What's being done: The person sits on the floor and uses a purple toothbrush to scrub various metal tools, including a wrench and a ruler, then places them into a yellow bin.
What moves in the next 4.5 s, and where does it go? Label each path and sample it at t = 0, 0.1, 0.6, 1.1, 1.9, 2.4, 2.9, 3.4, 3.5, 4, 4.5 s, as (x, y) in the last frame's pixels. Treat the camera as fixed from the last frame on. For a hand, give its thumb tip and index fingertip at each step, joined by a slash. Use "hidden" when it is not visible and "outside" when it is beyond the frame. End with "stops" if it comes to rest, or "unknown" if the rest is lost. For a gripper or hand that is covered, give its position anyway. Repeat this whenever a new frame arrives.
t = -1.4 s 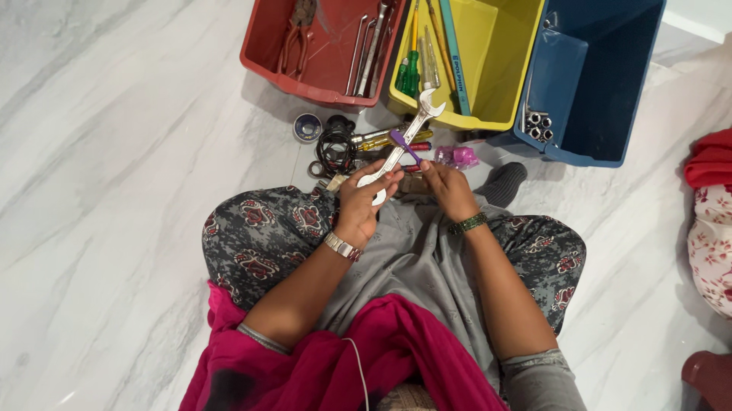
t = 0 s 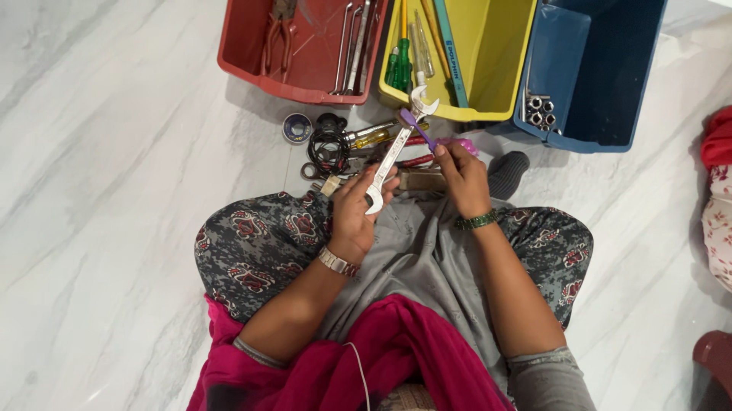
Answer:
purple toothbrush: (424, 135) (429, 130) (441, 129) (438, 123) (410, 173) (453, 124) (408, 173) (391, 195) (391, 196) (419, 151) (455, 115)
left hand: (369, 173)/(379, 165) (367, 173)/(380, 166) (372, 176)/(377, 168) (373, 176)/(379, 168) (364, 174)/(377, 167) (366, 175)/(379, 166) (345, 168)/(378, 164) (341, 168)/(376, 164) (341, 169)/(376, 164) (347, 170)/(374, 166) (358, 170)/(373, 165)
right hand: (439, 148)/(441, 158) (446, 144)/(445, 145) (454, 144)/(455, 146) (449, 137)/(451, 139) (430, 180)/(422, 192) (464, 141)/(464, 145) (425, 180)/(423, 192) (410, 197)/(408, 203) (412, 197)/(408, 203) (434, 160)/(430, 169) (464, 132)/(458, 139)

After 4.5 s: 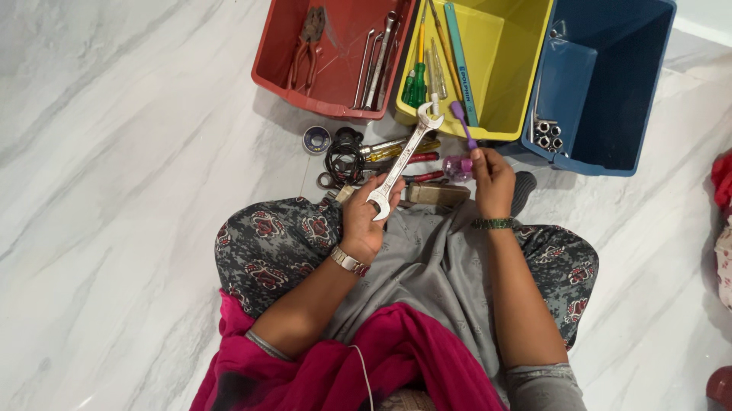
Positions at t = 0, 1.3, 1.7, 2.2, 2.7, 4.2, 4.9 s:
large silver open-end wrench: (403, 159) (402, 160) (401, 159) (402, 158) (404, 157) (408, 160) (423, 168)
purple toothbrush: (468, 132) (448, 144) (471, 134) (418, 189) (403, 209) (451, 134) (469, 128)
left hand: (372, 179)/(387, 175) (373, 183)/(387, 176) (369, 181)/(384, 175) (359, 177)/(385, 174) (355, 174)/(385, 173) (382, 183)/(398, 185) (410, 197)/(419, 191)
right hand: (476, 148)/(469, 155) (463, 161)/(464, 162) (482, 153)/(479, 152) (438, 195)/(432, 203) (423, 212)/(419, 217) (462, 154)/(455, 160) (474, 148)/(459, 161)

